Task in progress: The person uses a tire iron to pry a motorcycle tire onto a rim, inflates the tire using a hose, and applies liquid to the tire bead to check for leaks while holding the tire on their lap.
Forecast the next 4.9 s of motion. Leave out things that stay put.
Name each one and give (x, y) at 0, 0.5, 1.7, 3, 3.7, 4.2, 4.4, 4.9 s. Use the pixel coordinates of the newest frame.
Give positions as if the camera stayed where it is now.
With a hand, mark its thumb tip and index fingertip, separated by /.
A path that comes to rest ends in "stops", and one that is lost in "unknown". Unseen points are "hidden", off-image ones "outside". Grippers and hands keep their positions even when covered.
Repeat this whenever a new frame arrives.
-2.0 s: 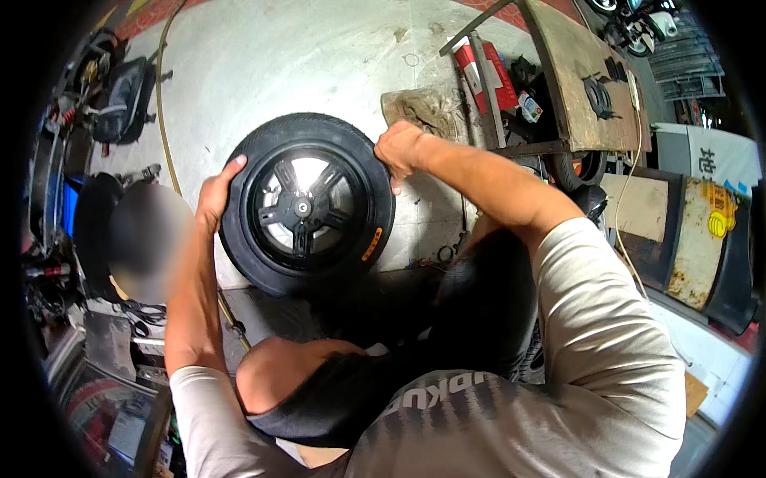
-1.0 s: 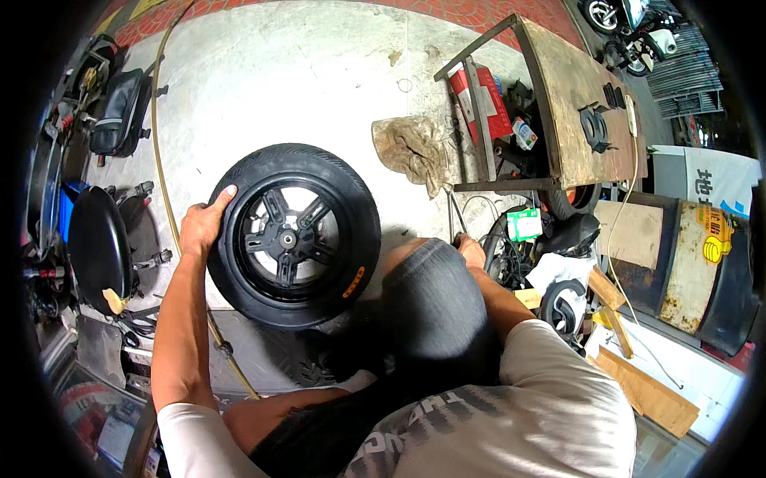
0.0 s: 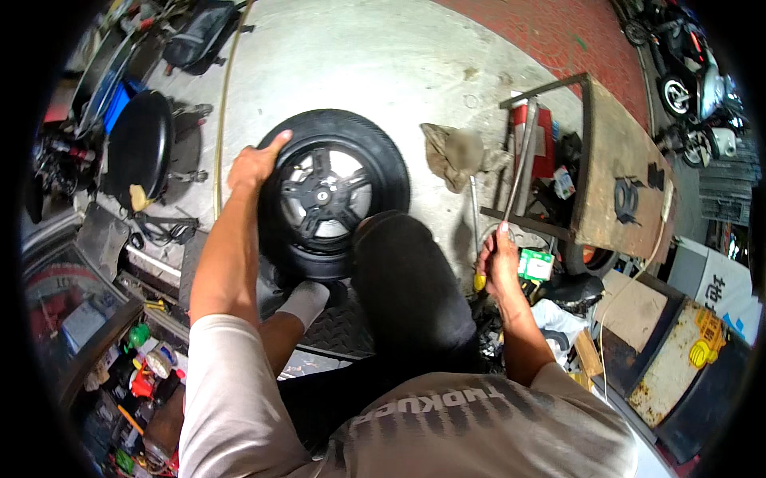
black motorcycle tire on five-spoke rim: (326, 195) (327, 194) (323, 191) (314, 189) (311, 201) (327, 185) stops
long steel tire iron: (517, 179) (359, 190) (329, 196) hidden (210, 176) (293, 153) (354, 158) (360, 158)
left hand: (290, 134)/(251, 156) (285, 142)/(265, 157) (280, 146)/(267, 158) (266, 152)/(277, 153) (275, 151)/(267, 139) (272, 149)/(253, 175) (275, 147)/(254, 167) (273, 152)/(261, 169)
right hand: (503, 221)/(494, 248) (400, 182)/(424, 188) (369, 206)/(358, 191) (152, 254)/(174, 257) (149, 167)/(159, 174) (304, 102)/(320, 115) (403, 122)/(403, 124) (400, 159)/(431, 173)

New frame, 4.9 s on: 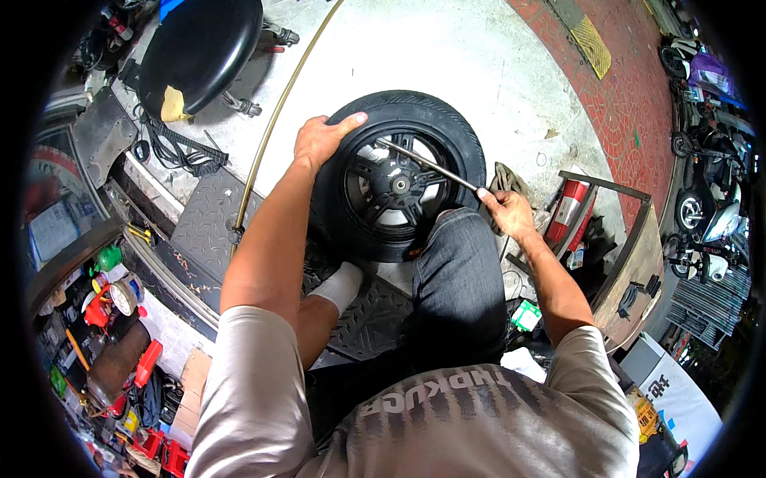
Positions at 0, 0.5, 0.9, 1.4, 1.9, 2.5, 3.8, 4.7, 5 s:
black motorcycle tire on five-spoke rim: (399, 180) (402, 180) (401, 180) (402, 179) (404, 180) (408, 178) (407, 179) (415, 169) (418, 177)
long steel tire iron: (438, 168) (429, 170) (419, 186) (371, 53) (414, 96) (481, 200) (525, 225) (494, 261) (497, 243)
left hand: (358, 120)/(327, 127) (365, 120)/(334, 126) (367, 118)/(328, 121) (366, 109)/(334, 123) (378, 106)/(340, 117) (383, 105)/(344, 113) (347, 163)/(313, 135) (373, 119)/(339, 112) (382, 125)/(346, 123)
right hand: (479, 191)/(494, 213) (469, 193)/(487, 211) (470, 229)/(468, 224) outside (511, 25)/(486, 48) (576, 175)/(522, 190) (584, 229)/(569, 244) (553, 258)/(527, 264) (572, 227)/(547, 227)

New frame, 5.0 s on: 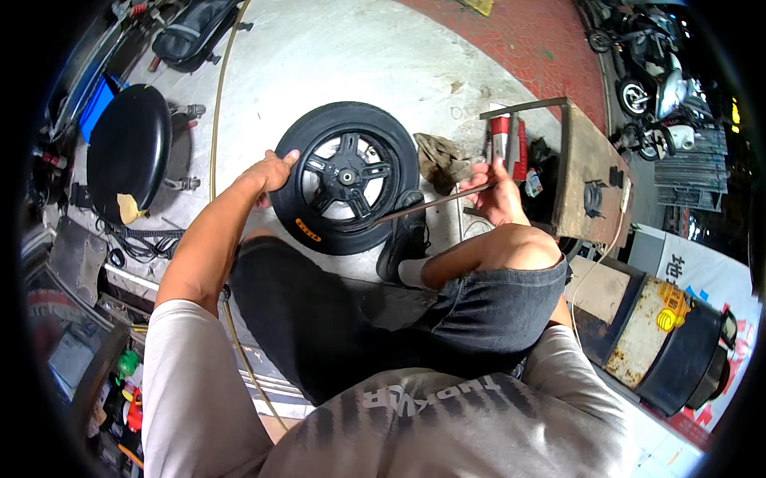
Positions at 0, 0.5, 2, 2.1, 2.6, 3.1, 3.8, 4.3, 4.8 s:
long steel tire iron: (438, 201) (527, 96) hidden (278, 231) (366, 145) (366, 174) (269, 180) (306, 144) (340, 115)
left hand: (295, 149)/(268, 161) (293, 150)/(261, 162) (318, 234)/(275, 231) (316, 232)/(279, 231) (318, 234)/(272, 227) (319, 232)/(272, 225) (306, 210)/(277, 214) (264, 148)/(261, 169) (275, 140)/(271, 160)
right hand: (499, 156)/(476, 166) (631, 48)/(586, 45) (237, 222)/(261, 229) (199, 266)/(227, 259) (453, 89)/(427, 114) (449, 157)/(435, 173) (196, 225)/(211, 223) (190, 98)/(198, 117) (403, 96)/(375, 115)

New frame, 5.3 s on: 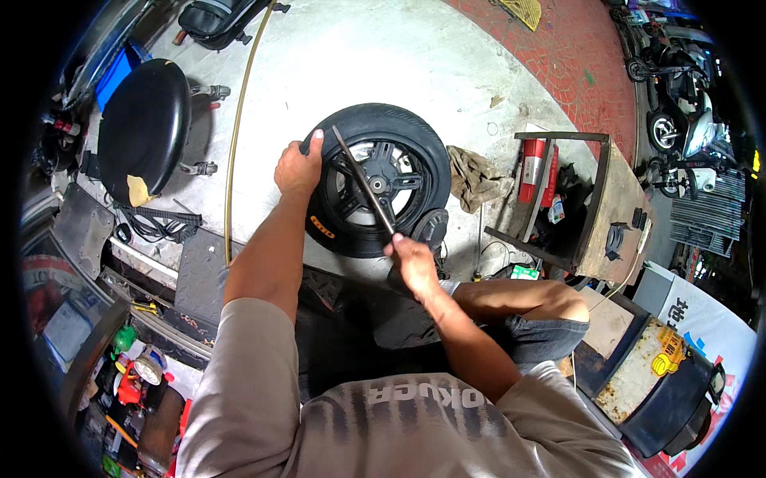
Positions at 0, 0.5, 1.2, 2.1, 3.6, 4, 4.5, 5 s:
long steel tire iron: (367, 188) (372, 203) (378, 204) hidden (395, 96) (384, 130) (335, 141) (402, 111)
left hand: (323, 134)/(298, 145) (342, 145)/(311, 151) (342, 151)/(307, 150) (330, 148)/(305, 151) (325, 128)/(305, 151) stops
right hand: (398, 237)/(392, 254) (396, 244)/(395, 264) (395, 254)/(395, 237) (286, 186)/(304, 197) (474, 10)/(429, 32) (490, 77)/(483, 81) (316, 126)/(331, 123) (481, 84)/(452, 107)

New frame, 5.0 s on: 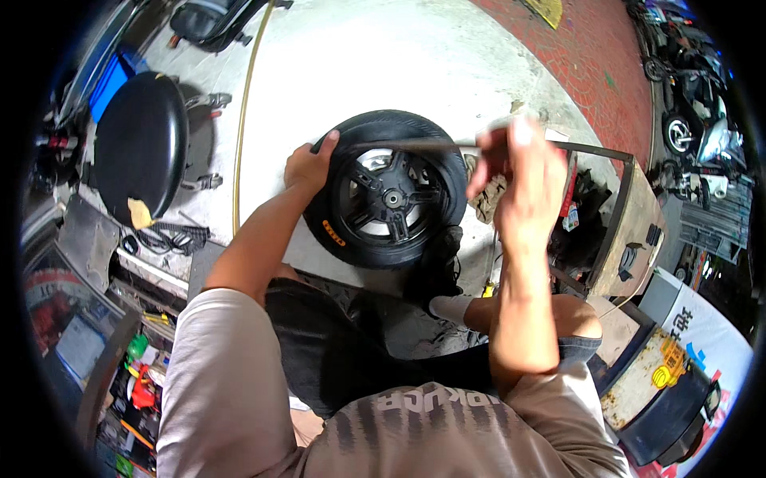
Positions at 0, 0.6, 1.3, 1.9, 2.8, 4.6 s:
long steel tire iron: (429, 146) (386, 219) (403, 205) (417, 223) (349, 93) hidden
left hand: (338, 134)/(318, 155) (340, 132)/(321, 155) (340, 134)/(323, 155) (340, 137)/(316, 151) (342, 138)/(321, 156) (366, 236)/(349, 226)
right hand: (522, 122)/(485, 142) (402, 268)/(397, 278) (418, 245)/(411, 260) (434, 289)/(437, 265) outside unknown

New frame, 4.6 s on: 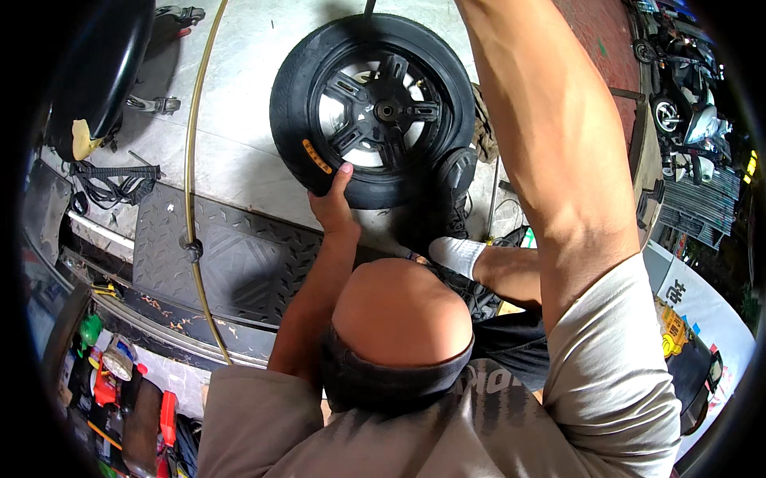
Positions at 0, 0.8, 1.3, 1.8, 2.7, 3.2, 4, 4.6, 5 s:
long steel tire iron: hidden outside outside outside (402, 102) (412, 143) (414, 133) (511, 1) (560, 60)
left hand: (348, 167)/(326, 162) (308, 37)/(292, 43) (365, 10)/(328, 36) (357, 19)/(329, 43) (352, 18)/(324, 43) (362, 21)/(333, 46) (352, 15)/(330, 42) stops

